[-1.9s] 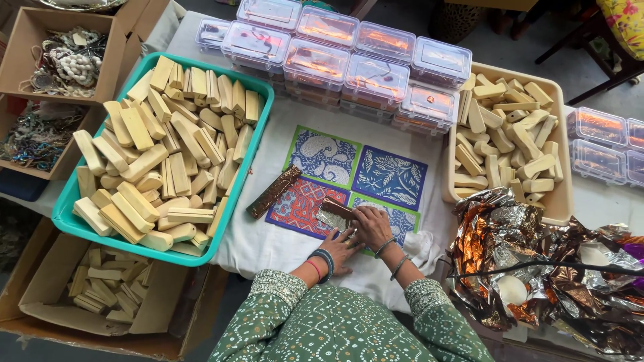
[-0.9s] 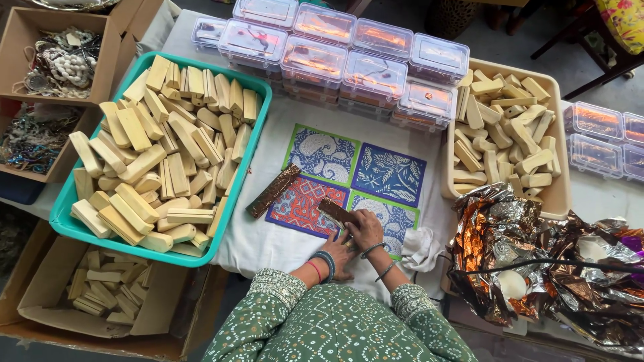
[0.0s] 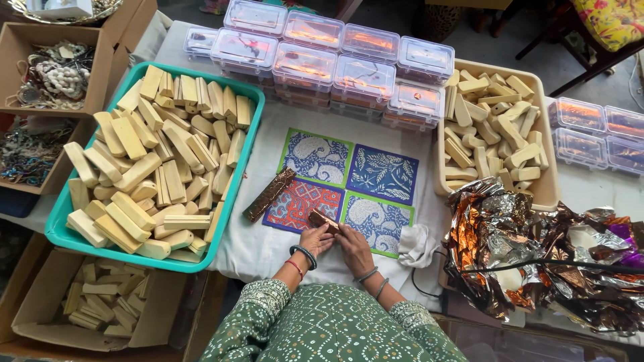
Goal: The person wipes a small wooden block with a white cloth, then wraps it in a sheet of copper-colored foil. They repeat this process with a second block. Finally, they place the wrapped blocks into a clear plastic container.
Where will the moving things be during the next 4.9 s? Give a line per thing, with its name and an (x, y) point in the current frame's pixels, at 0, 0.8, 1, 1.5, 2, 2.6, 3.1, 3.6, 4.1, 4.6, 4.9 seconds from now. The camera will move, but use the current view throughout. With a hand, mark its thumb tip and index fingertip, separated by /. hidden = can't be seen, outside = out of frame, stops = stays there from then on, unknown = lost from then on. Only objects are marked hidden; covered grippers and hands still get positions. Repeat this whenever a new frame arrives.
copper foil-wrapped block: (326, 222) (334, 216) (329, 216) (339, 215) (349, 216) (335, 206) (323, 214) (299, 233) (301, 219) (296, 216) (281, 205)
left hand: (328, 223)/(328, 228) (332, 214)/(336, 216) (338, 216)/(337, 217) (331, 205)/(331, 202) (341, 209)/(338, 205) (331, 207)/(330, 200) (308, 211)/(296, 185) (302, 221)/(308, 238) (303, 223)/(301, 219) (299, 221)/(296, 217) (274, 219)/(270, 218)
right hand: (342, 243)/(336, 231) (342, 238)/(346, 217) (340, 237)/(339, 223) (369, 225)/(376, 212) (362, 223)/(360, 219) (350, 226)/(349, 222) (349, 225)/(348, 219) (326, 225)/(318, 213) (333, 201)/(329, 188) (305, 205)/(303, 204) (290, 194)/(290, 195)

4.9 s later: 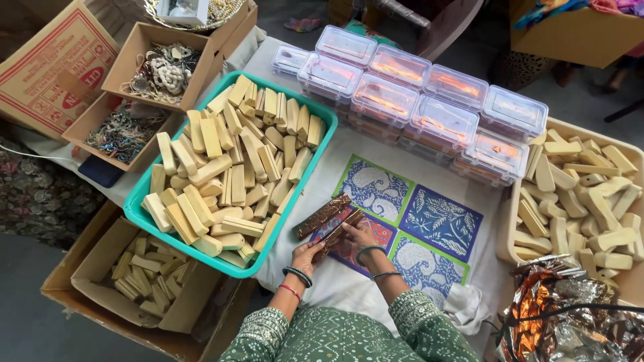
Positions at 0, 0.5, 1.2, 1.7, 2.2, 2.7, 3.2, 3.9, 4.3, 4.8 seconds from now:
copper foil-wrapped block: (337, 233) (327, 225) (337, 230) stops
left hand: (324, 243)/(320, 241) (316, 235)/(308, 235) (345, 268)/(343, 244) (366, 273)/(362, 247) (369, 258)/(366, 235) (369, 267)/(370, 245) (373, 266)/(376, 245) (375, 268)/(375, 245) (379, 249)/(383, 244) (416, 273)/(415, 258)
right hand: (345, 223)/(345, 223) (336, 219)/(345, 222) (354, 228)/(357, 233) (395, 306)/(394, 306) outside outside outside outside (495, 305)/(490, 293) (466, 291)/(436, 285)

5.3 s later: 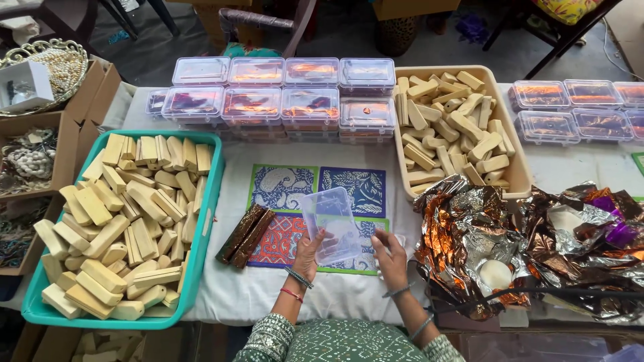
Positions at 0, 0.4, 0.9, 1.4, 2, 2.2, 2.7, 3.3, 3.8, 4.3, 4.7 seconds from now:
clear plastic hinged container: (331, 225) (335, 232) (335, 237) (336, 237) (319, 229) (317, 220) (313, 210) (300, 199) (305, 199) (315, 223) (307, 206)
white wiping cloth: (399, 247) (399, 247) (399, 247) (399, 247) (399, 247) (395, 250) (360, 224) (317, 208) (325, 238) (316, 193) (275, 223)
left hand: (322, 233)/(324, 230) (319, 229)/(321, 225) (354, 276)/(332, 234) (347, 263)/(333, 237) (294, 223)/(295, 222) (288, 218)/(299, 216) (287, 210)/(305, 204) (269, 203)/(297, 199) (275, 199)/(299, 199) (282, 206)/(312, 203) (272, 202)/(301, 193)
right hand: (376, 238)/(374, 233) (352, 250)/(357, 245) (353, 257)/(353, 253) (355, 238)/(358, 232) (348, 243)/(350, 238) (358, 244)/(366, 232) (363, 226)/(373, 216) (328, 219)/(328, 205) (344, 233)/(342, 226) (328, 209)/(326, 190) (303, 237)/(296, 225)

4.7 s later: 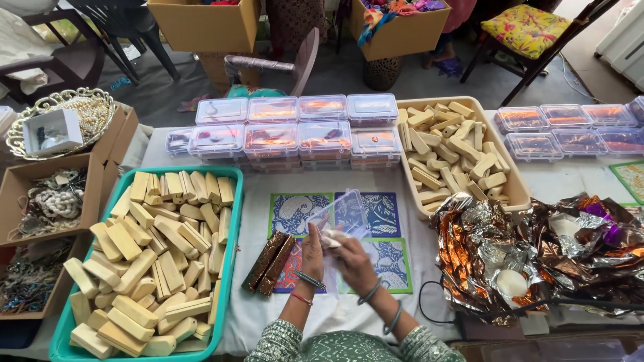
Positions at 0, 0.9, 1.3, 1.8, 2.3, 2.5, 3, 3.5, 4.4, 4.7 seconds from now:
clear plastic hinged container: (340, 226) (343, 214) (347, 214) (337, 215) (350, 231) (351, 235) (335, 226) (329, 220) stops
white wiping cloth: (331, 238) (346, 250) (368, 223) (342, 266) (394, 266) (388, 276) (360, 266) (419, 257) (405, 255) (405, 255)
left hand: (308, 224)/(330, 215) (297, 218)/(321, 206) (306, 217)/(335, 212) (299, 217)/(323, 216) (301, 207)/(325, 213) (310, 206)/(328, 213) (328, 266)/(320, 249) (324, 270)/(318, 253) (329, 284)/(327, 261) (326, 285)/(327, 268)
right hand: (337, 257)/(330, 245) (350, 264)/(347, 244) (365, 238)/(368, 225) (347, 266)/(338, 263) (400, 249)/(398, 251) (388, 259)/(390, 256) (367, 245)/(371, 245) (416, 276)/(409, 257) (289, 262)/(276, 259) (288, 258)/(281, 258)

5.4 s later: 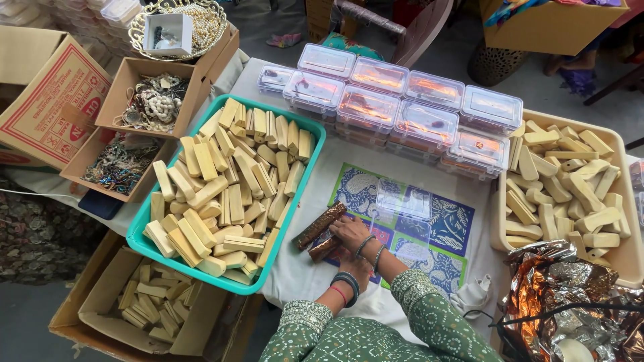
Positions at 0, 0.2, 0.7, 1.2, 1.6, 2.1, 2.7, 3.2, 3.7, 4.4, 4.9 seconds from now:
copper foil-wrapped block: (327, 245) (331, 248) (389, 226) (389, 227) (388, 225) (390, 224) (392, 225) (391, 225) (395, 224) (395, 225) (400, 228)
left hand: (366, 272)/(372, 258) (367, 270)/(371, 258) (362, 272)/(379, 246) (362, 272)/(379, 246) (361, 273)/(378, 247) (361, 272)/(379, 247) (360, 270)/(379, 246) (388, 248)/(386, 224) (392, 243)/(393, 225) (391, 244)/(393, 225) (385, 240)/(387, 216)
right hand: (341, 237)/(334, 231) (343, 244)/(337, 240) (404, 237)/(400, 225) (403, 239)/(399, 228) (398, 235)/(393, 222) (404, 235)/(398, 215) (408, 240)/(408, 222) (407, 236)/(404, 222) (425, 248)/(427, 232) (415, 241)/(422, 224) (409, 235)/(420, 224)

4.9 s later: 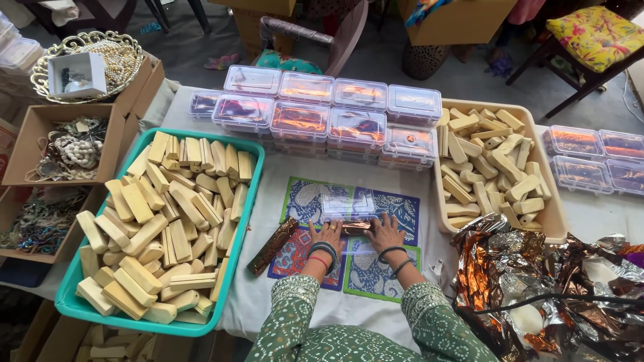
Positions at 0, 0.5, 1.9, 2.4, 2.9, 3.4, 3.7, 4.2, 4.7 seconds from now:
copper foil-wrapped block: (354, 227) (346, 224) (336, 223) (338, 223) (340, 223) (340, 222) stops
copper foil-wrapped block: (273, 246) (273, 246) (273, 246) (280, 236) (287, 239) (336, 235) (338, 236) (343, 235) (349, 237)
left hand: (342, 243)/(339, 219) (307, 249)/(301, 231) (324, 247)/(321, 229) (275, 246)/(266, 239) (285, 251)/(276, 244) (334, 245)/(331, 230) (311, 232)/(309, 221) (336, 250)/(335, 235) (334, 251)/(335, 236)
right hand: (364, 233)/(372, 220) (362, 236)/(357, 219) (353, 227)/(349, 217) (356, 228)/(354, 217) (354, 233)/(353, 220) (344, 245)/(341, 231) (353, 242)/(353, 231) (352, 238)/(354, 228) (375, 247)/(374, 239)

